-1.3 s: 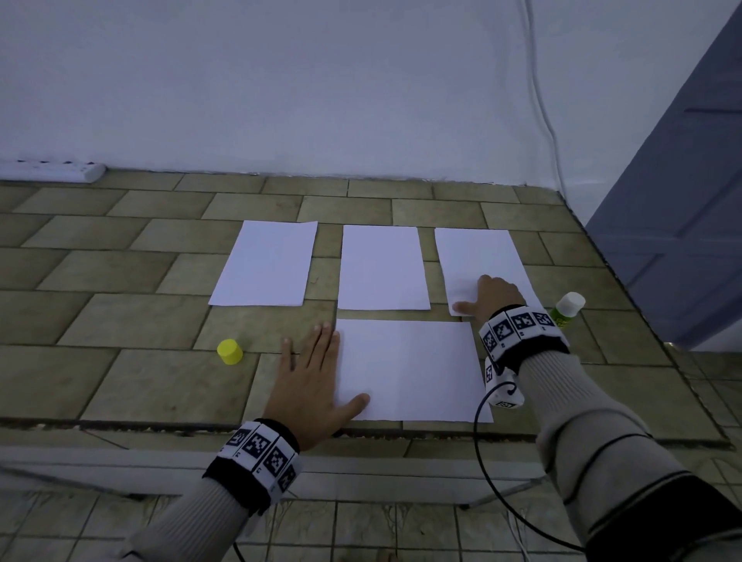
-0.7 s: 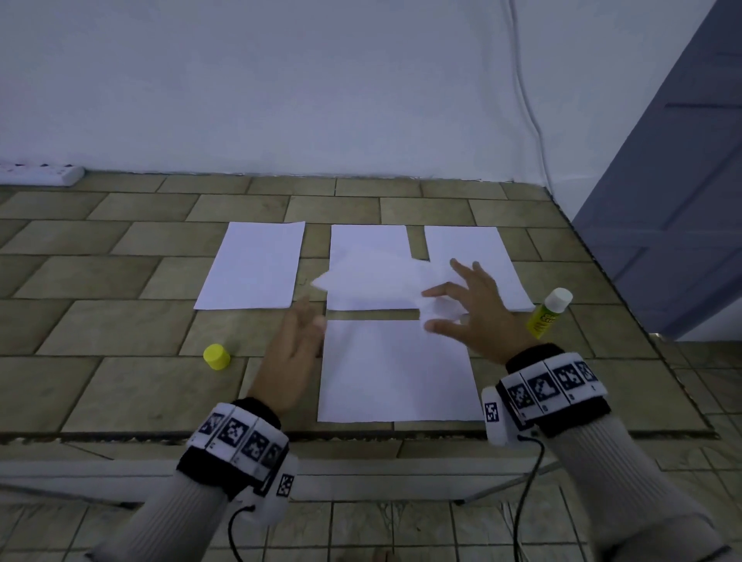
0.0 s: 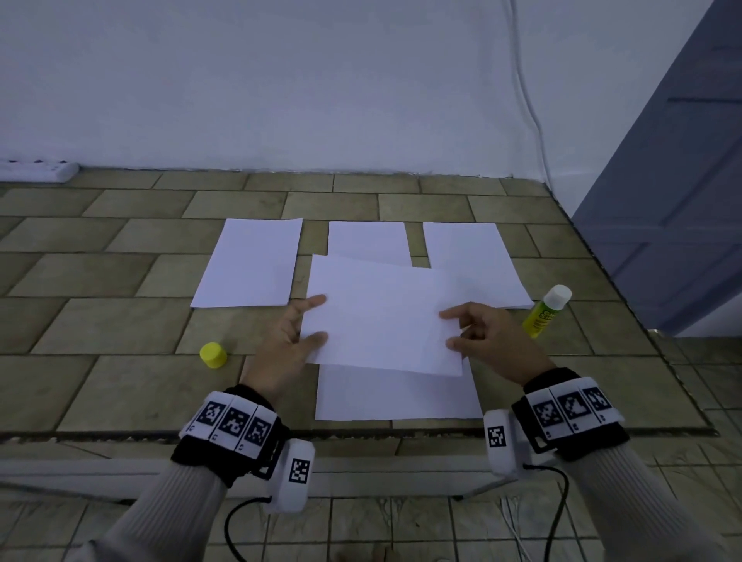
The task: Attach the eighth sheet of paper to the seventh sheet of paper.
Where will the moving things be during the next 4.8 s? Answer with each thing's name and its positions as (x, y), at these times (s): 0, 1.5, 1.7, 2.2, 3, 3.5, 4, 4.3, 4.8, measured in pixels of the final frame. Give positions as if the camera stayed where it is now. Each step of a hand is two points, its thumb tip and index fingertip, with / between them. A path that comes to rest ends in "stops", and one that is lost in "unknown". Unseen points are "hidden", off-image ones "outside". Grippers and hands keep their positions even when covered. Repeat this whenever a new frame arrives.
white paper sheet: (383, 315) (397, 366) (397, 366) (397, 366) (399, 369) stops
left hand: (325, 332)/(329, 299) (342, 373)/(339, 357) (343, 374)/(338, 358) (342, 375)/(337, 358) (357, 355)/(334, 324) (356, 363)/(335, 334) (352, 354)/(332, 331) (349, 364)/(331, 343) (349, 363)/(332, 338)
right hand: (449, 342)/(441, 316) (464, 391)/(455, 355) (463, 390)/(454, 354) (463, 392)/(454, 354) (438, 367)/(442, 339) (353, 364)/(368, 324) (407, 348)/(426, 316) (340, 372)/(353, 331) (447, 354)/(459, 324)

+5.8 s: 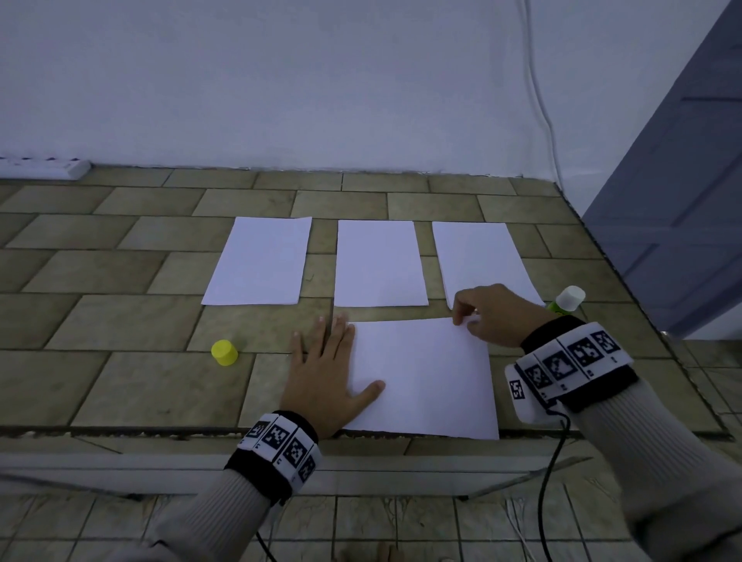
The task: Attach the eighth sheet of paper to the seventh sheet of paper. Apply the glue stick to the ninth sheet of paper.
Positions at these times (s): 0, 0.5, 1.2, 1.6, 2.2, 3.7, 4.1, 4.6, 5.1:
white paper sheet: (415, 377) (411, 253) (380, 263) stops
white paper sheet: (262, 261) (262, 261) (262, 261) (262, 261) (262, 261) (372, 265) (411, 371) stops
yellow glue stick: (565, 304) (565, 304) (565, 304) (565, 304) (565, 304) (532, 309) (506, 313) (427, 317) (372, 301)
left hand: (383, 378)/(350, 325) (381, 370)/(337, 318) (379, 372)/(341, 319) (379, 372)/(344, 321) (368, 347)/(340, 309) (344, 301)/(342, 265) (354, 419)/(379, 368) (366, 388)/(343, 340) (360, 385)/(341, 335)
right hand: (470, 321)/(457, 324) (486, 252)/(476, 239) (418, 286)/(420, 270) (417, 288)/(418, 274) (479, 245)/(483, 228) (527, 309)/(544, 296) (498, 302)/(508, 294) (421, 330)/(430, 301) (359, 313)/(368, 297)

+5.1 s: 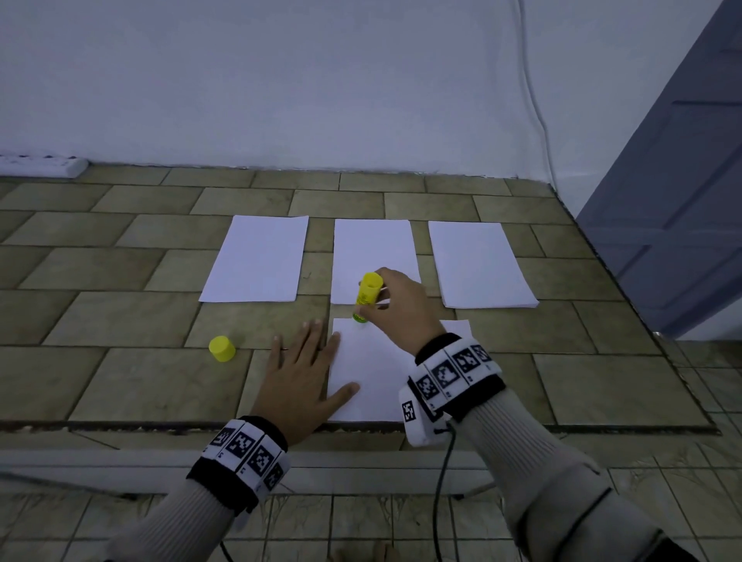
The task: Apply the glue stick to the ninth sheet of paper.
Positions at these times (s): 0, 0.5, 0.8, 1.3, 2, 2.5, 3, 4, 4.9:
yellow glue stick: (368, 297) (345, 297) (396, 296) (483, 301) (341, 337) (461, 331) (401, 353) (472, 377) (353, 372)
left hand: (356, 380)/(337, 331) (357, 380)/(338, 331) (355, 381)/(336, 330) (356, 380)/(335, 332) (362, 387)/(338, 333) (360, 388)/(335, 330) (370, 409)/(336, 329) stops
right hand: (355, 310)/(365, 294) (335, 308)/(345, 292) (388, 308)/(399, 297) (473, 305)/(484, 296) (330, 351)/(339, 333) (451, 339)/(462, 336) (390, 365)/(398, 360) (461, 390)/(461, 379) (347, 391)/(343, 363)

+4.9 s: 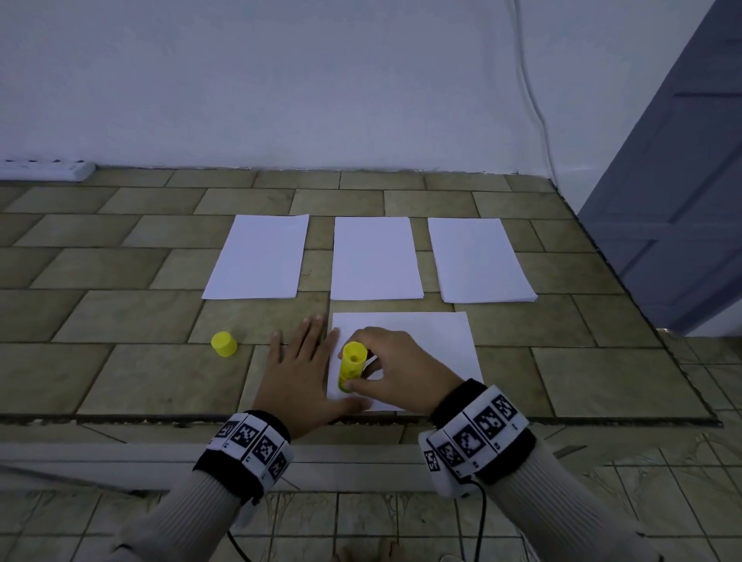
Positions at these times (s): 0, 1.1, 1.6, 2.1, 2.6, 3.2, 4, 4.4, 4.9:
yellow glue stick: (351, 365) (383, 337) (398, 348) (400, 295) (472, 364) (459, 305) (501, 318) (537, 299) (541, 296)
left hand: (367, 397)/(336, 327) (363, 392)/(328, 323) (365, 394)/(329, 324) (364, 394)/(330, 324) (365, 394)/(330, 324) (365, 395)/(329, 324) (365, 395)/(329, 324) (364, 392)/(329, 324) (360, 383)/(325, 322)
right hand: (344, 383)/(341, 356) (381, 354)/(384, 336) (394, 364)/(394, 349) (400, 310)/(408, 301) (463, 379)/(462, 364) (455, 316)/(458, 306) (497, 326)/(502, 312) (527, 308)/(548, 292) (469, 318)/(476, 322)

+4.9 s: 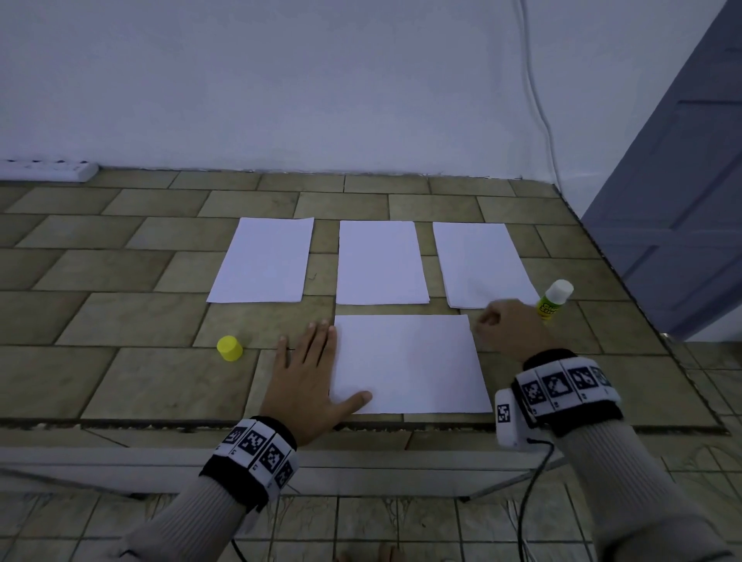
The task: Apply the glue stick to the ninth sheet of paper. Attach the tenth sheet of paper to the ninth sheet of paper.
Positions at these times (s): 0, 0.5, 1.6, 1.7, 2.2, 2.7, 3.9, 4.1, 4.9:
white paper sheet: (482, 264) (480, 260) (397, 315) (397, 316) (410, 348) (408, 361) (409, 361) (409, 361) (412, 366)
left hand: (368, 389)/(331, 327) (367, 388)/(333, 326) (332, 328)/(341, 303) (334, 330)/(343, 304) (353, 352)/(358, 331) (352, 367)/(351, 347) (353, 372)/(351, 352) (353, 374)/(350, 353) (367, 353)/(343, 320)
right hand: (475, 324)/(483, 328) (455, 300)/(483, 291) (450, 355)/(436, 311) (457, 350)/(443, 308) (475, 368)/(465, 338) (469, 382)/(462, 348) (474, 385)/(464, 350) (473, 384)/(463, 350) (442, 363)/(443, 331)

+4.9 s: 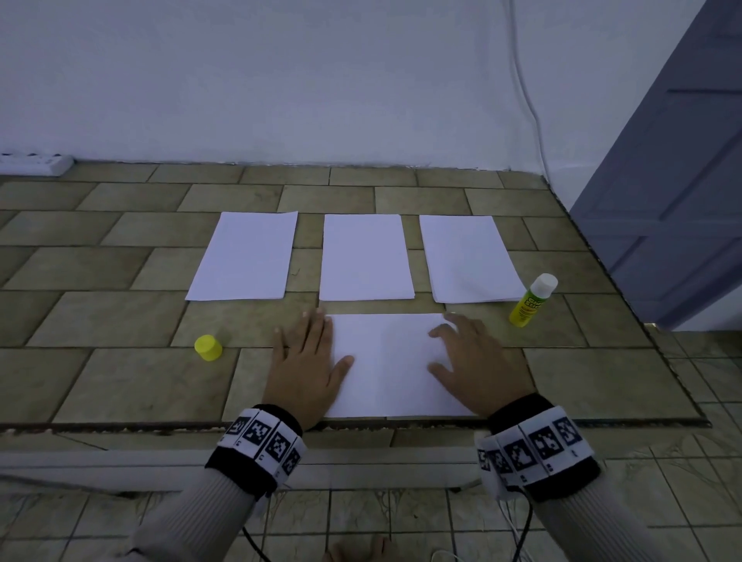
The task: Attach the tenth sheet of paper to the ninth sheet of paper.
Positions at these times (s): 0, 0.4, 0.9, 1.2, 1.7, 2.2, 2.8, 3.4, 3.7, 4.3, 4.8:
white paper sheet: (394, 364) (394, 366) (395, 366) (396, 366) (394, 367) (394, 366) (396, 367) (405, 264) (372, 248) (365, 256) (363, 256)
right hand: (426, 360)/(427, 327) (346, 367)/(362, 325) (423, 341)/(447, 316) (332, 371)/(346, 326) (436, 351)/(449, 330) (425, 343)/(419, 313) (442, 316)/(426, 302) (477, 239)/(462, 240) (419, 262)/(418, 252) (402, 282)/(407, 269) (400, 267)/(406, 256)

